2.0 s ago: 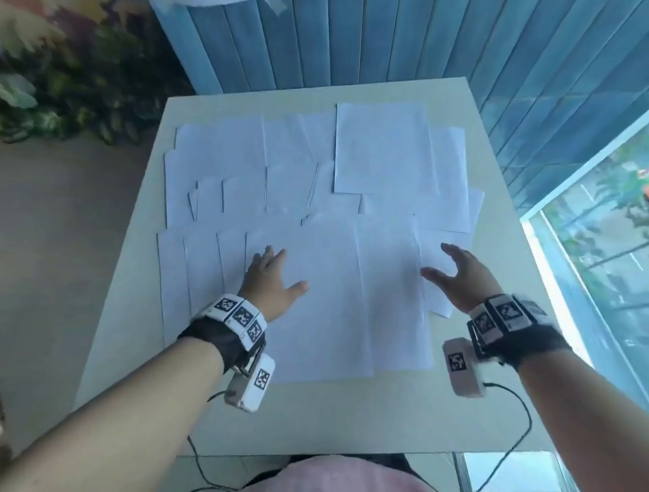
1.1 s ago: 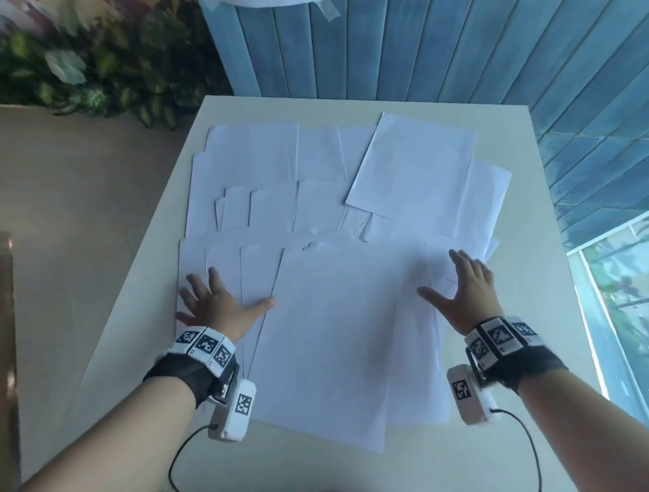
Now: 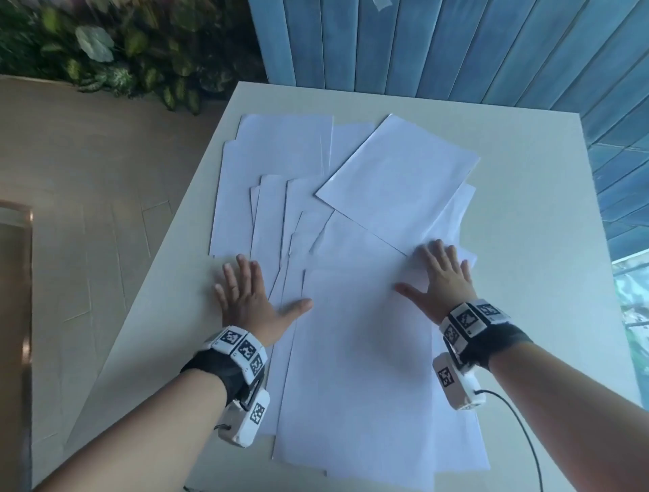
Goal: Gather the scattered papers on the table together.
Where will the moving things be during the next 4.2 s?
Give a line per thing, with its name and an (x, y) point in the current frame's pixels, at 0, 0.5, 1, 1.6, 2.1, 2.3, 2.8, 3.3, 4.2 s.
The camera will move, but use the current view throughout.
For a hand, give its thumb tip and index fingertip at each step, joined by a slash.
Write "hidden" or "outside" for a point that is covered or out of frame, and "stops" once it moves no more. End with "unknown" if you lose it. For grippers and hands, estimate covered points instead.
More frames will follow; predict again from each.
stack of white paper sheets: (350, 284) (340, 275) (339, 259) (340, 266) (343, 268) (341, 267) (346, 268) (348, 267) (353, 262)
left hand: (310, 298)/(250, 257) (276, 250)/(257, 233) (287, 211)/(280, 214) (314, 216)/(307, 181) (309, 237)/(313, 222) (303, 229)/(294, 219) (316, 234)/(277, 206) (325, 224)/(283, 205) (322, 231)/(293, 200)
right hand: (395, 282)/(421, 244) (388, 262)/(408, 227) (359, 237)/(369, 210) (343, 340)/(375, 250) (355, 271)/(411, 215) (378, 255)/(424, 205) (379, 236)/(418, 219) (379, 231)/(423, 208) (387, 233)/(396, 220)

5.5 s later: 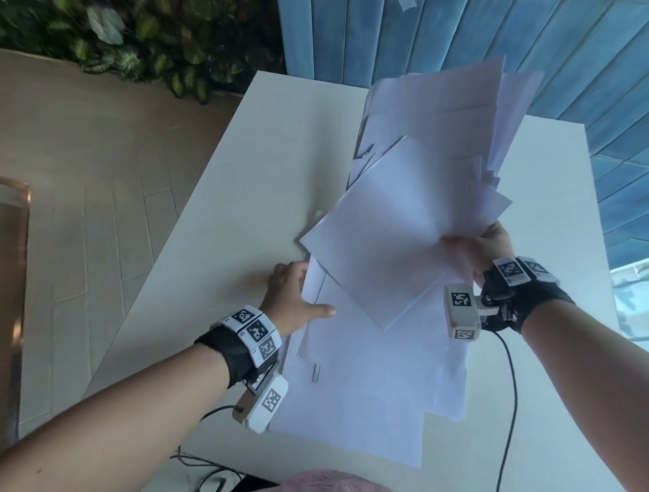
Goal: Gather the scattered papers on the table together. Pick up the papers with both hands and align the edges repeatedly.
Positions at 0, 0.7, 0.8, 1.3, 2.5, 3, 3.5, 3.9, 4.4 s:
stack of white paper sheets: (398, 262) (413, 245) (412, 247) (391, 270) (387, 264) (390, 264) (386, 265) (395, 252) (408, 224)
left hand: (334, 309)/(309, 268) (345, 278)/(312, 248) (348, 281)/(310, 244) (335, 256)/(310, 265) (334, 227)/(313, 236) (364, 243)/(336, 212) (356, 235)/(320, 227) (351, 235)/(322, 225) (361, 225)/(337, 216)
right hand: (448, 243)/(452, 221) (461, 230)/(470, 217) (462, 231)/(471, 219) (451, 259)/(454, 256) (445, 259)/(452, 244) (436, 262)/(442, 243) (424, 252)/(427, 235) (439, 247)/(438, 241) (453, 248)/(457, 233)

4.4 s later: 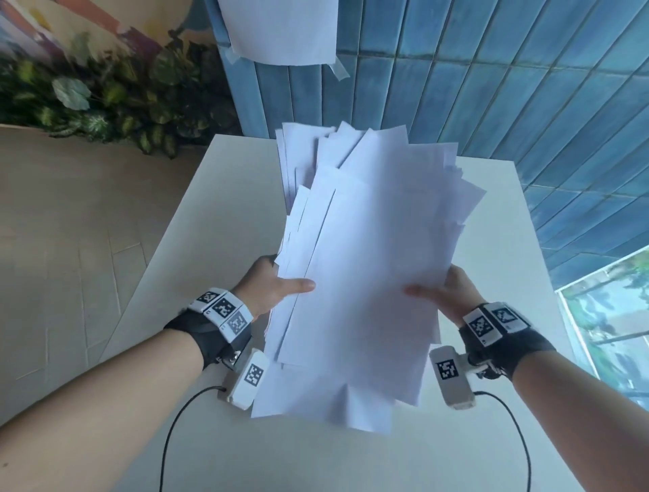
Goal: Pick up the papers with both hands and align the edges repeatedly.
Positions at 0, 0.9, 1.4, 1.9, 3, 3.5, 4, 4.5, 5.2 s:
stack of white paper sheets: (360, 274) (392, 179) (385, 229) (380, 263) (362, 289) (368, 289) (364, 294) (359, 304) (354, 286)
left hand: (315, 280)/(293, 271) (311, 264)/(296, 255) (318, 312)/(306, 300) (308, 300)/(275, 311) (301, 303)/(268, 244) (304, 294)/(280, 249) (308, 291)/(288, 262) (312, 293)/(277, 246) (299, 259)/(284, 236)
right hand: (405, 293)/(408, 278) (451, 272)/(470, 267) (444, 301)/(458, 299) (423, 317)/(465, 330) (406, 321)/(440, 281) (420, 306)/(441, 283) (411, 311)/(426, 294) (407, 310)/(440, 273) (407, 288)/(417, 278)

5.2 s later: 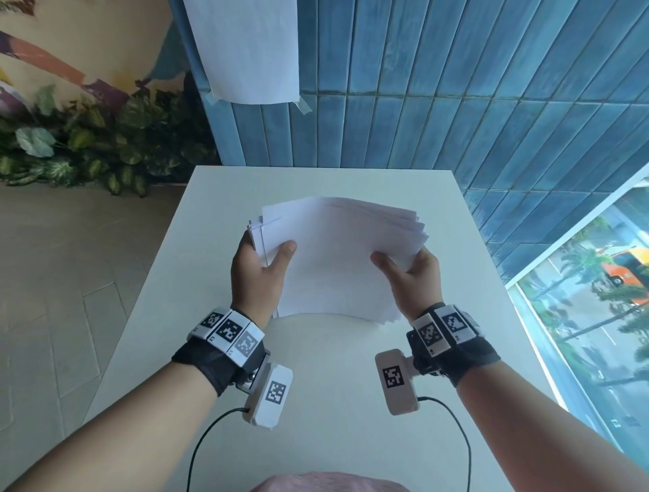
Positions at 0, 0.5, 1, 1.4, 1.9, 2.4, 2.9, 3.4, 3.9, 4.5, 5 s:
stack of white paper sheets: (337, 259) (338, 257) (333, 257) (333, 253) (339, 259) (331, 252) (312, 268) (346, 299) (337, 295) (335, 238) (332, 286)
left hand: (292, 242)/(278, 226) (310, 269)/(280, 237) (298, 256)/(267, 227) (293, 251)/(281, 234) (296, 267)/(289, 255) (278, 243)/(278, 233) (291, 227)/(299, 227) (295, 261)/(309, 261) (256, 247)/(244, 234) (274, 237)/(267, 232) (284, 266)/(258, 241)
right hand: (376, 257)/(383, 247) (369, 267)/(378, 257) (371, 261)/(394, 237) (369, 259)/(376, 251) (367, 276)/(378, 262) (385, 265)/(398, 264) (347, 253)/(358, 208) (382, 270)/(395, 265) (393, 269)/(396, 263) (395, 239)/(399, 235) (385, 267)/(411, 234)

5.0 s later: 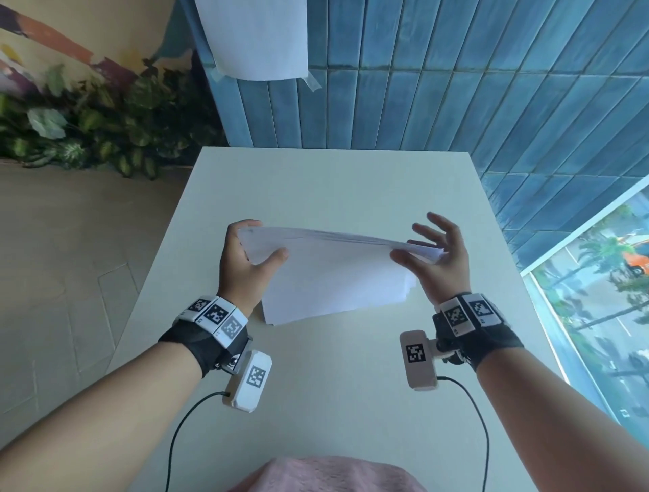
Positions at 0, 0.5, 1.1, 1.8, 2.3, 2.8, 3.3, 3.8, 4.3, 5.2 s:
stack of white paper sheets: (338, 272) (339, 216) (332, 259) (339, 249) (327, 238) (295, 223) (321, 223) (334, 227) (342, 215) (343, 220)
left hand: (288, 251)/(262, 224) (278, 212)/(260, 198) (278, 249)/(266, 235) (281, 249)/(265, 227) (273, 209)/(269, 187) (280, 177)/(297, 157) (310, 187)/(312, 172) (276, 203)/(277, 186) (296, 200)/(296, 198) (305, 209)/(271, 168)
right hand: (394, 253)/(423, 219) (397, 212)/(414, 204) (392, 255)/(404, 244) (398, 250)/(413, 230) (401, 239)/(411, 235) (378, 243)/(407, 236) (353, 209)/(363, 224) (377, 218)/(379, 224) (382, 216)/(388, 235) (377, 217)/(396, 199)

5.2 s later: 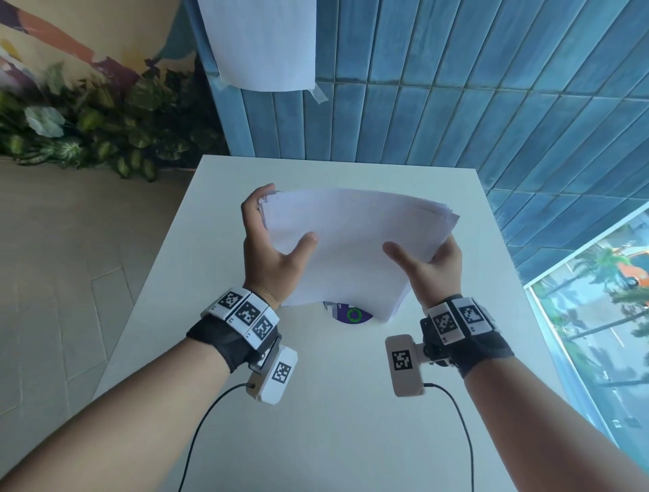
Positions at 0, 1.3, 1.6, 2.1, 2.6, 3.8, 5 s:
stack of white paper sheets: (350, 249) (351, 258) (353, 252) (338, 250) (337, 251) (361, 254) (345, 273)
left hand: (310, 235)/(275, 193) (316, 260)/(293, 230) (315, 254)/(307, 250) (324, 231)/(326, 216) (313, 240)/(306, 233) (275, 249)/(276, 239) (267, 294)/(266, 286)
right hand: (386, 246)/(407, 227) (383, 256)/(396, 244) (384, 255)/(395, 245) (369, 228)/(395, 177) (379, 227)/(383, 228) (425, 246)/(431, 238) (400, 279)/(404, 276)

